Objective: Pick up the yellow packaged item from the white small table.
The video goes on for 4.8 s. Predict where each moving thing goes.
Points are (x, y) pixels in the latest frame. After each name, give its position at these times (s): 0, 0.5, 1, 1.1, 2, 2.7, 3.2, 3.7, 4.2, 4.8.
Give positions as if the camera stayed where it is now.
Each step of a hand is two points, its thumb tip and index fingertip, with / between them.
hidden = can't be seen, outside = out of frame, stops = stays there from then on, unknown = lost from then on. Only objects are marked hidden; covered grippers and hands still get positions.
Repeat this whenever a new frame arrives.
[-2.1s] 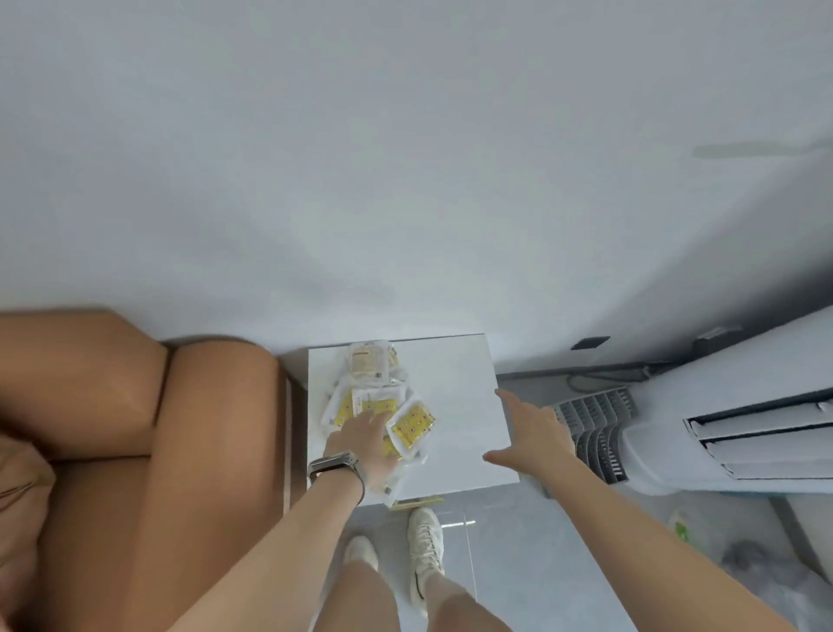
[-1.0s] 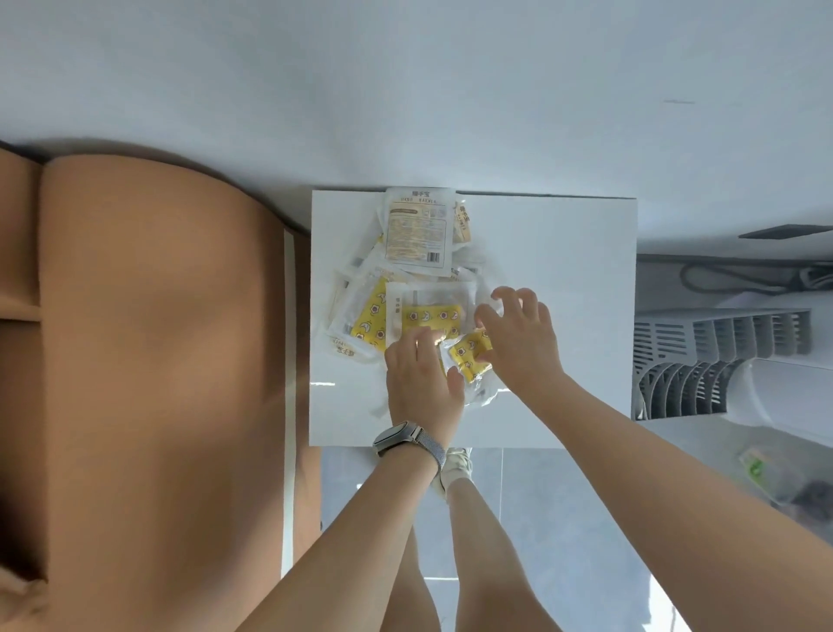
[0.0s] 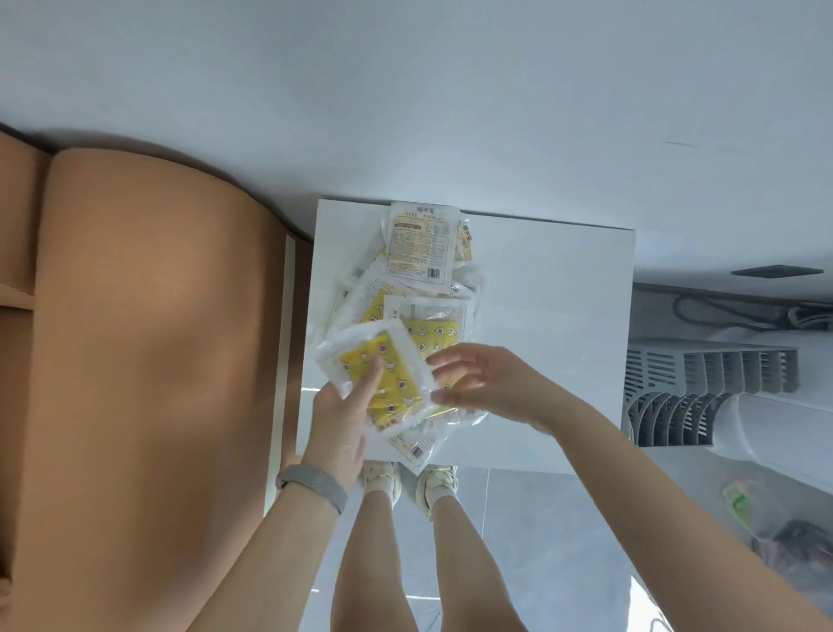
yellow patterned packet: (379, 378) (329, 373) (362, 377) (360, 375) (305, 375) (275, 381) (292, 382) (317, 394) (317, 397) (309, 413)
yellow patterned packet: (431, 332) (415, 336) (431, 351) (445, 339) (343, 358) (312, 362) (328, 365) (352, 378) (353, 382) (360, 400)
yellow patterned packet: (372, 306) (372, 306) (372, 306) (372, 306) (372, 306) (371, 340) (410, 385) (418, 392) (420, 400) (539, 386)
yellow patterned packet: (446, 407) (446, 407) (446, 407) (446, 407) (446, 407) (446, 407) (446, 407) (446, 407) (420, 428) (498, 432)
left hand: (386, 360)/(386, 350) (331, 360)/(279, 328) (361, 362)/(370, 352) (362, 358)/(373, 346) (307, 340)/(312, 337) (274, 347)/(279, 343) (291, 349)/(294, 344) (319, 361)/(321, 357) (318, 366)/(320, 361) (319, 370)/(329, 366)
right hand: (430, 400)/(425, 368) (419, 353)/(434, 297) (436, 358)/(443, 345) (446, 357)/(455, 349) (388, 316)/(391, 268) (421, 334)/(349, 294) (408, 402)/(425, 385) (437, 432)/(435, 425) (456, 431)/(437, 423) (516, 384)/(521, 372)

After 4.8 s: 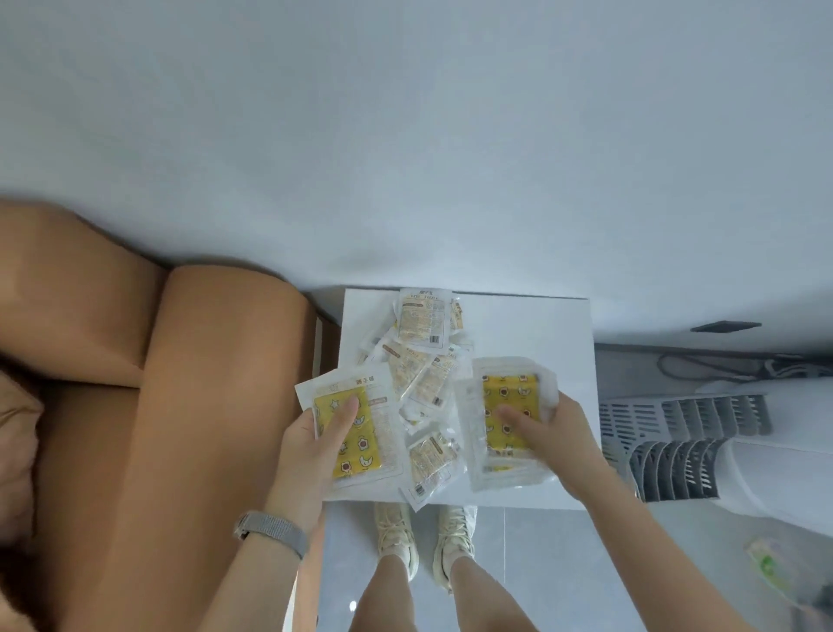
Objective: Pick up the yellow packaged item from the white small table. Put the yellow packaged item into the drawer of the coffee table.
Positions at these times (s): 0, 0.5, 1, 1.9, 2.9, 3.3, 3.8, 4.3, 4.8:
yellow patterned packet: (349, 430) (711, 380) hidden hidden hidden hidden hidden hidden outside
yellow patterned packet: (384, 420) (830, 417) hidden hidden hidden hidden hidden hidden outside
yellow patterned packet: (513, 409) outside hidden hidden hidden hidden hidden hidden outside
yellow patterned packet: (484, 443) hidden hidden hidden hidden hidden hidden hidden outside
left hand: (357, 397)/(362, 398) (827, 298)/(764, 323) unknown
right hand: (495, 407)/(498, 399) outside unknown

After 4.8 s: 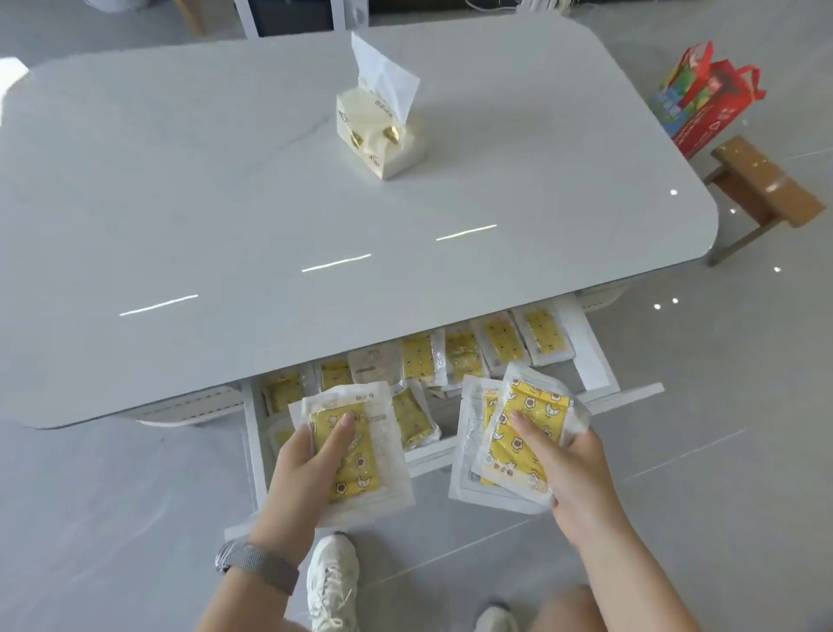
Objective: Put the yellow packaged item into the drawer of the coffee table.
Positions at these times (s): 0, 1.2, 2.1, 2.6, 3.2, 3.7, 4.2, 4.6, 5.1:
yellow patterned packet: (348, 451) (401, 401) hidden hidden hidden hidden hidden hidden hidden
yellow patterned packet: (527, 431) (461, 415) (437, 421) (427, 415) (429, 404) (460, 391) (447, 408) (437, 409) (436, 413)
yellow patterned packet: (479, 443) (431, 410) hidden hidden hidden hidden hidden hidden hidden
left hand: (352, 419)/(358, 429) (417, 378)/(395, 374) (437, 375)/(452, 383) (419, 373)/(408, 349) (435, 383)/(434, 361) (423, 411)/(437, 402) (412, 424)/(426, 422) (403, 412)/(413, 405) (404, 431)/(403, 389)
right hand: (511, 414)/(514, 395) (453, 394)/(448, 371) (441, 380)/(436, 356) unknown

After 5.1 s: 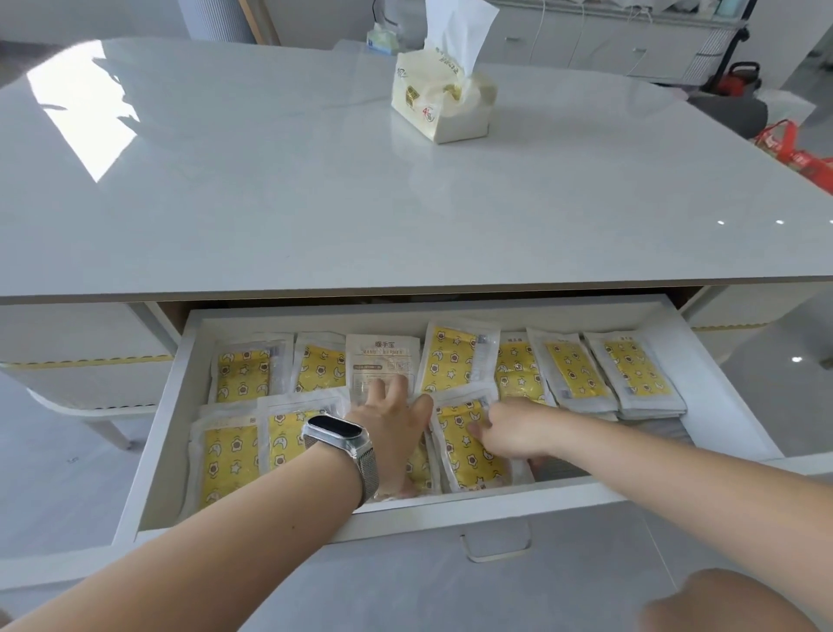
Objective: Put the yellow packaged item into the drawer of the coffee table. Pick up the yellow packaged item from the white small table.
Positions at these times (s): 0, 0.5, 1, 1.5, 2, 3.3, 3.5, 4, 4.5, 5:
yellow patterned packet: (470, 443) (472, 443) (477, 419) (477, 419) (477, 419) hidden hidden hidden hidden hidden
left hand: (410, 477)/(419, 408) (432, 478)/(425, 414) (409, 406)/(401, 365) (70, 244)/(186, 173) unknown
right hand: (473, 419)/(490, 421) (464, 421)/(487, 416) (486, 387)/(510, 393) (534, 185)/(515, 154) unknown

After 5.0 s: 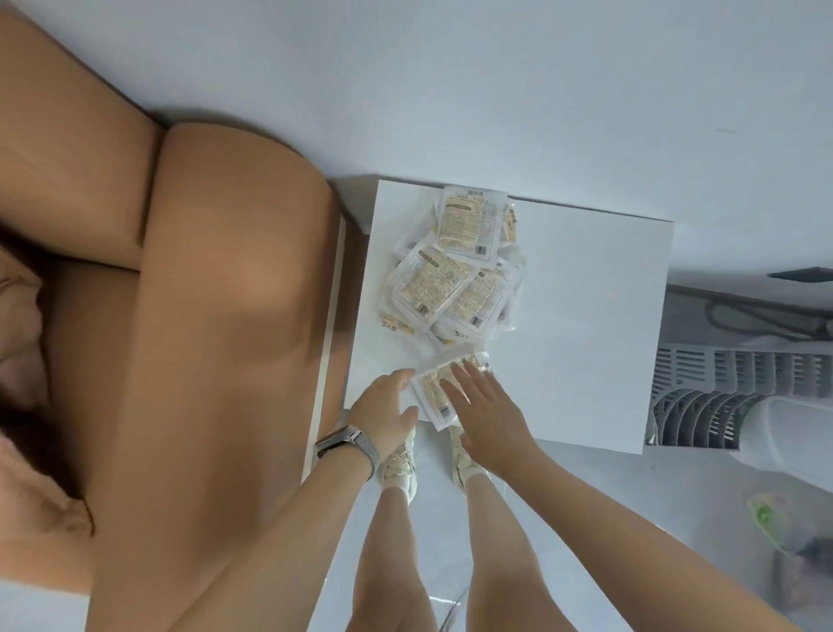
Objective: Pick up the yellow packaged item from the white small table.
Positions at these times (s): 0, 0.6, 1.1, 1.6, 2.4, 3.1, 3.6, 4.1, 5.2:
yellow packet with printed label back: (446, 388) (451, 396) (452, 396) (483, 346) (408, 293) (366, 301) (393, 299) (365, 283) (361, 292)
yellow packet with printed label back: (429, 283) (429, 283) (429, 283) (429, 283) (429, 291) (428, 298) (473, 300) (415, 306) (410, 316)
yellow packet with printed label back: (479, 298) (479, 298) (479, 298) (479, 298) hidden hidden hidden (479, 296) (517, 286)
left hand: (413, 404)/(410, 366) (425, 388)/(420, 356) (426, 369)/(421, 337) (442, 339)/(430, 328) (421, 324)/(421, 308) (397, 311)/(389, 290) (424, 311)/(412, 288) (411, 299)/(405, 285) (405, 309)/(400, 292)
right hand: (481, 455)/(457, 399) (481, 427)/(462, 395) (484, 422)/(460, 391) (492, 338)/(485, 336) (431, 301)/(432, 242) (452, 289)/(435, 286) (479, 289)/(477, 280) (478, 283)/(501, 265) (496, 288)/(505, 285)

